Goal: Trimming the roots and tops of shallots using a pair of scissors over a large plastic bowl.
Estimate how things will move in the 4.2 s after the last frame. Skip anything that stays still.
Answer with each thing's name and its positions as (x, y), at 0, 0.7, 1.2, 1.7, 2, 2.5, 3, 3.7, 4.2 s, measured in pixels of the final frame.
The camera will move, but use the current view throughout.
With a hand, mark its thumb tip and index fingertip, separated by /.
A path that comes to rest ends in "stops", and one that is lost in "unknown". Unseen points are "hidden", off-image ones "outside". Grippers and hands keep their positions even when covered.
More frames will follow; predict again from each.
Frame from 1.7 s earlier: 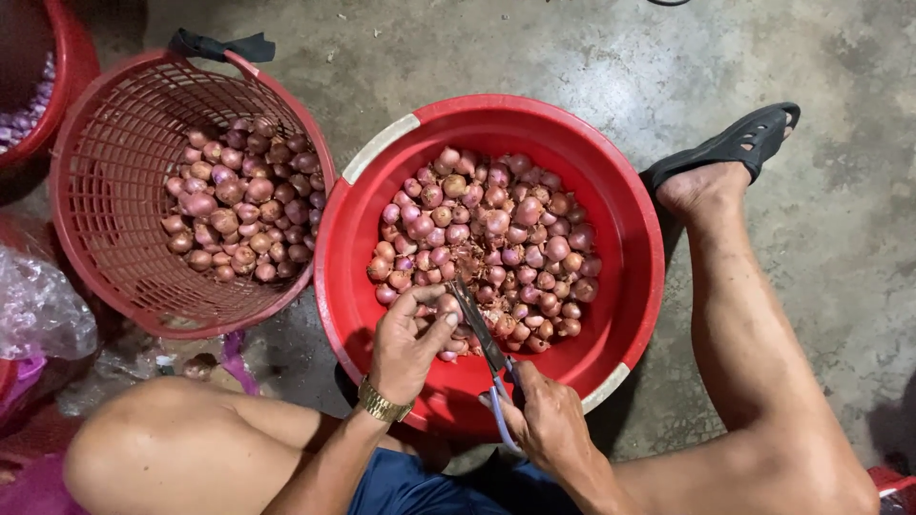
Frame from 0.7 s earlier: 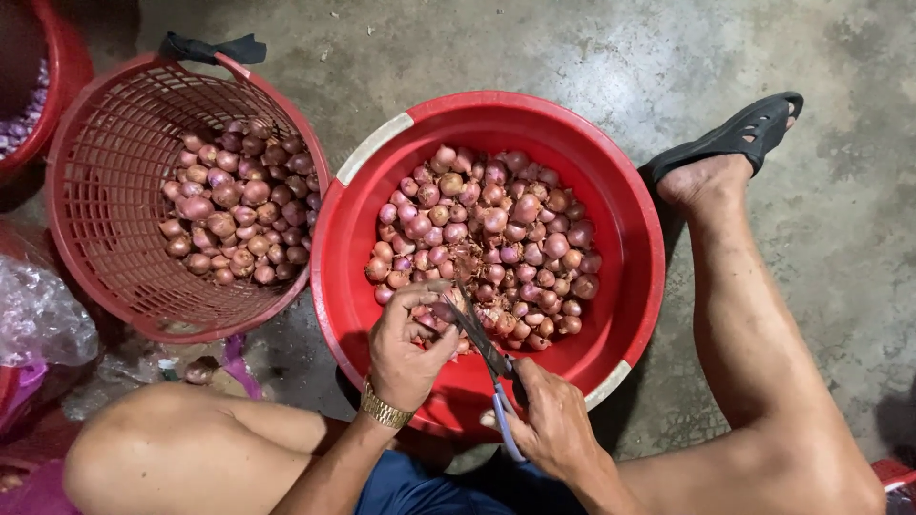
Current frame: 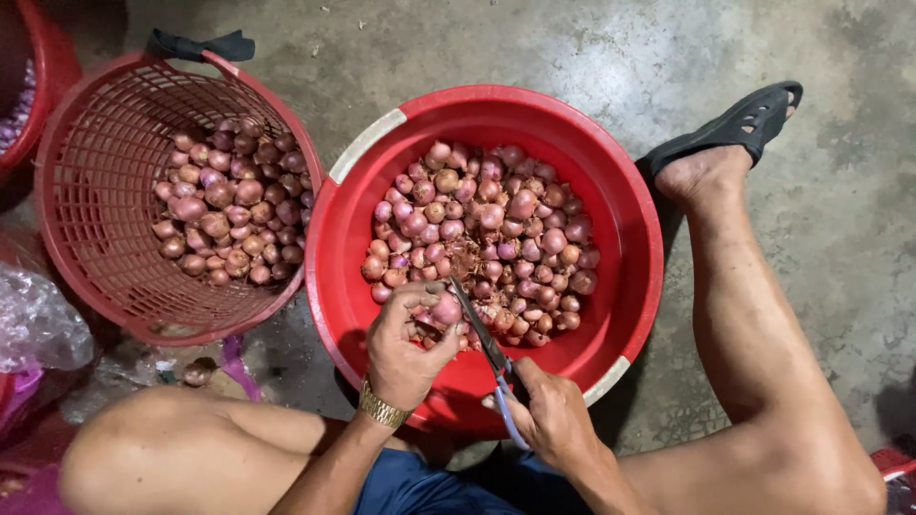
round pink shallot: (445, 309) (444, 303) (440, 306) (438, 307) (443, 305) (444, 307) (437, 307) (439, 307) (419, 303)
left hand: (456, 330)/(435, 301) (448, 326)/(429, 298) (448, 326)/(429, 300) (447, 328)/(428, 305) (449, 328)/(429, 303) (450, 332)/(429, 303) (452, 323)/(430, 289) (448, 325)/(429, 293) (405, 285)/(420, 303)
right hand: (800, 100)/(711, 134) (798, 101)/(714, 131) (797, 102)/(719, 118) (794, 105)/(714, 126) (796, 101)/(719, 128) (800, 100)/(713, 132) (796, 98)/(729, 123) (794, 99)/(722, 121) (795, 107)/(742, 117)

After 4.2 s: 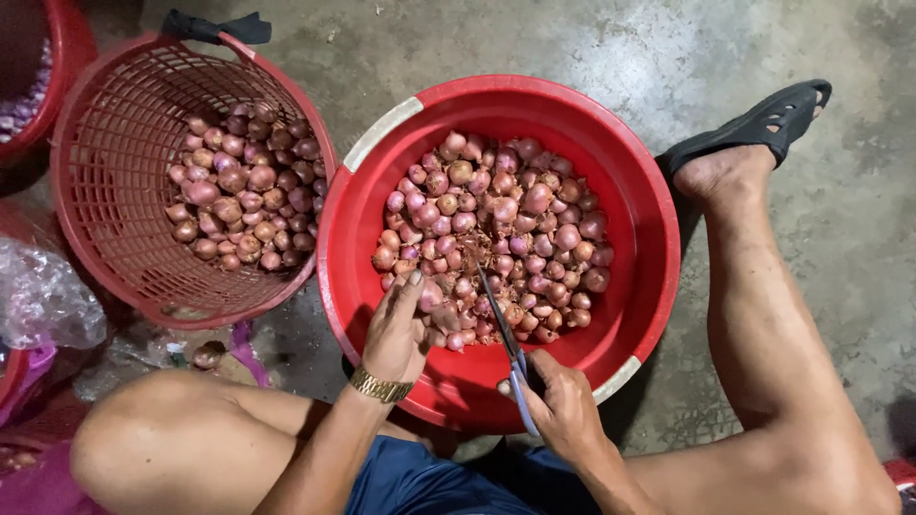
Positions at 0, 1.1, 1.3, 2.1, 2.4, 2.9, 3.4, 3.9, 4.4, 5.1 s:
scissors with blue handles: (512, 352) (532, 348) (524, 353) (496, 344) (501, 352) (507, 359) (503, 359) (504, 353) (502, 348) (512, 354)
brownish pink shallot: hidden hidden hidden (452, 303) (456, 306) (473, 323) (460, 313) (463, 301) (459, 306) (472, 319)
left hand: (415, 278)/(429, 296) (508, 280)/(513, 273) (564, 320)/(583, 306) (456, 313)/(457, 293) (457, 308)/(464, 297) (461, 314)/(470, 307) (471, 328)/(457, 304) (466, 315)/(452, 290) (446, 313)/(460, 286) (458, 314)/(469, 297)
right hand: (823, 103)/(765, 114) (835, 106)/(721, 112) (802, 108)/(714, 101) (791, 110)/(721, 96) (819, 108)/(753, 106) (826, 102)/(725, 126) (821, 104)/(716, 134) (800, 112)/(723, 105) (818, 101)/(715, 127) (816, 99)/(717, 117)

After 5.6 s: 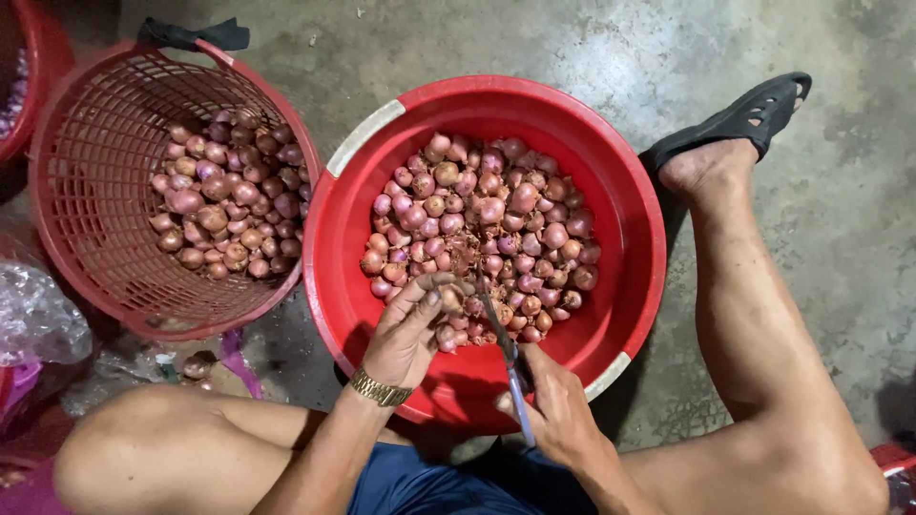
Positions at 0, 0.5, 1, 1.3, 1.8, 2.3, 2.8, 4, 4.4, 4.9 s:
scissors with blue handles: (508, 352) (497, 344) (546, 314) (580, 308) (525, 331) (484, 344) (495, 351) (495, 336) (492, 344) (493, 347)
brownish pink shallot: (451, 298) (460, 310) (290, 202) (174, 129) hidden hidden hidden hidden hidden hidden
orange-brown shallot: hidden hidden hidden hidden (464, 273) (449, 290) (462, 306) (453, 301) stops
left hand: (435, 299)/(446, 274) (471, 326)/(449, 316) (346, 237)/(345, 243) (510, 318)/(497, 305) (467, 273)/(473, 255) (441, 305)/(439, 274) (468, 321)/(451, 293) (453, 300)/(442, 289) (458, 302)/(448, 285) (454, 307)/(445, 282)
right hand: (801, 96)/(719, 118) (791, 91)/(717, 104) (805, 92)/(706, 117) (798, 95)/(697, 109) (804, 96)/(700, 101) (793, 99)/(707, 115) (788, 90)/(694, 116) (795, 90)/(698, 119) (793, 90)/(703, 123) (793, 91)/(696, 119)

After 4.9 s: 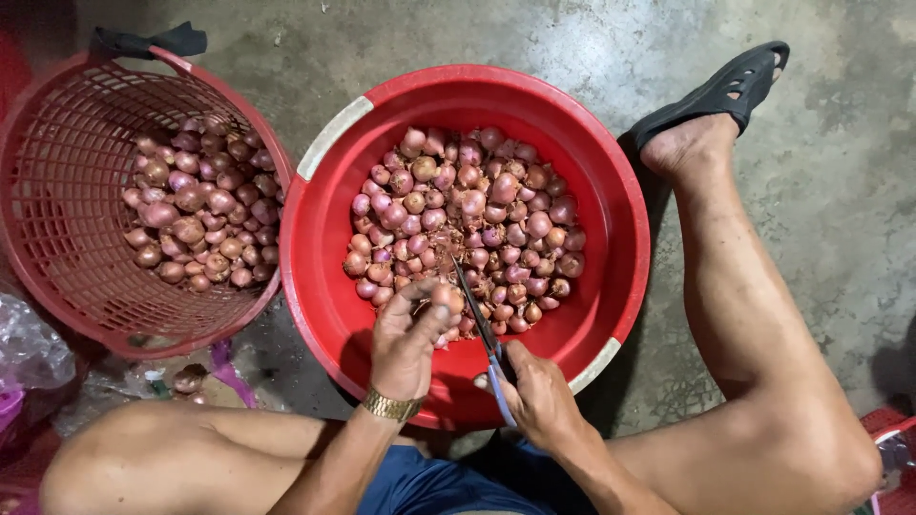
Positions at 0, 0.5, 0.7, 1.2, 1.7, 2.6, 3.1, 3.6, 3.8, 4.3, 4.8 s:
scissors with blue handles: (490, 345) (480, 341) (492, 329) (490, 342) (487, 341) (486, 344) (605, 300) (574, 306) (566, 309) (502, 340) (488, 344)
orange-brown shallot: (447, 299) (434, 303) (452, 293) (447, 303) (443, 295) (433, 304) (233, 191) hidden hidden hidden hidden
left hand: (445, 308)/(435, 284) (418, 298)/(427, 288) (440, 303)/(444, 269) (457, 336)/(446, 294) (439, 312)/(442, 283) (442, 321)/(439, 284) (429, 300)/(454, 283) (516, 332)/(517, 321) (527, 326)/(515, 321) (431, 291)/(456, 282) (414, 305)/(431, 281)
right hand: (777, 71)/(683, 103) (779, 68)/(694, 98) (776, 66)/(689, 99) (769, 78)/(685, 84) (789, 67)/(697, 83) (779, 68)/(694, 92) (781, 76)/(687, 100) (775, 81)/(687, 83) (766, 82)/(683, 80) (751, 72)/(692, 66) (772, 76)/(697, 94)

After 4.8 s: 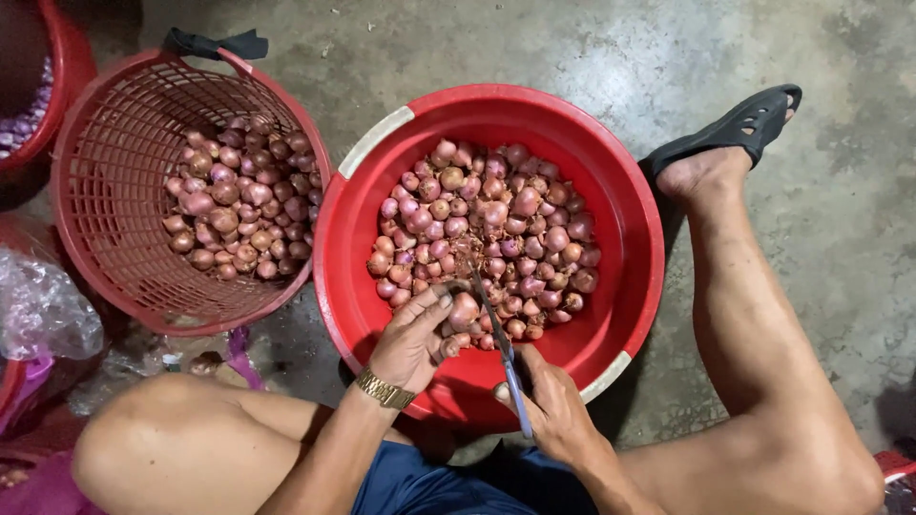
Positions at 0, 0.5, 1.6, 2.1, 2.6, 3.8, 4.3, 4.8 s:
scissors with blue handles: (505, 351) (498, 343) (500, 343) (501, 342) (513, 347) (579, 322) (508, 359) (508, 350)
orange-brown shallot: hidden hidden hidden hidden hidden (531, 332) (452, 300) (462, 320)
left hand: (442, 303)/(458, 281) (450, 306)/(445, 278) (442, 293)/(442, 307) (443, 299)/(452, 300) (450, 298)/(460, 303) (540, 340)/(536, 323) (460, 321)/(453, 276) (469, 322)/(469, 304)
right hand: (796, 106)/(720, 122) (798, 100)/(721, 117) (805, 100)/(708, 136) (800, 102)/(708, 137) (802, 100)/(709, 135) (802, 115)/(745, 98) (780, 111)/(716, 98) (791, 105)/(725, 132)

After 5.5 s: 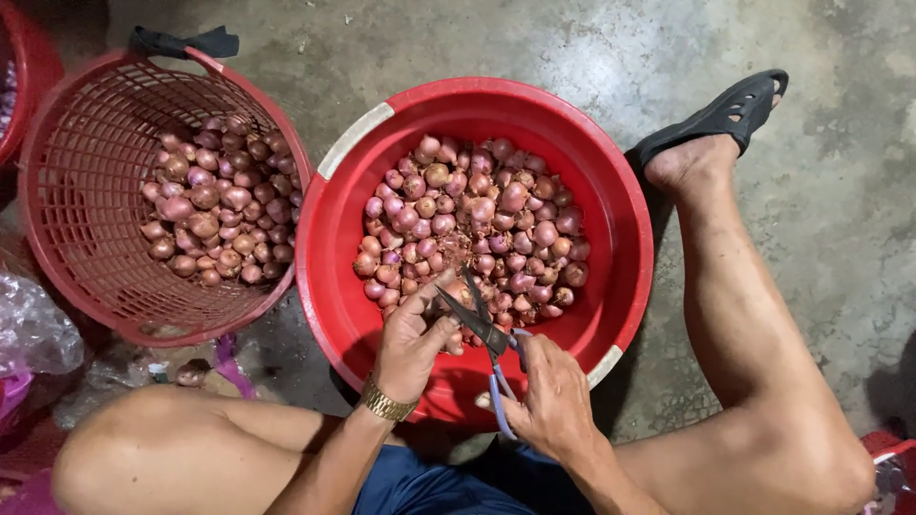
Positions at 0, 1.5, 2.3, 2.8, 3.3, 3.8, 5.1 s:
scissors with blue handles: (492, 338) (575, 318) (537, 334) (481, 350) (491, 367) (502, 353) (488, 348)
orange-brown shallot: (455, 296) (259, 215) hidden hidden hidden hidden hidden
reddish pink shallot: hidden hidden (492, 312) (444, 316) (452, 334) (444, 305) (448, 308)
left hand: (456, 318)/(450, 276) (369, 256)/(395, 257) (492, 312)/(502, 294) (443, 327)/(444, 299) (459, 340)/(455, 318) (433, 303)/(440, 279) (426, 300)/(442, 297)
right hand: (781, 92)/(695, 119) (780, 97)/(698, 120) (787, 106)/(693, 115) (753, 101)/(690, 93) (793, 105)/(692, 132) (792, 105)/(695, 129) (793, 107)/(692, 125)

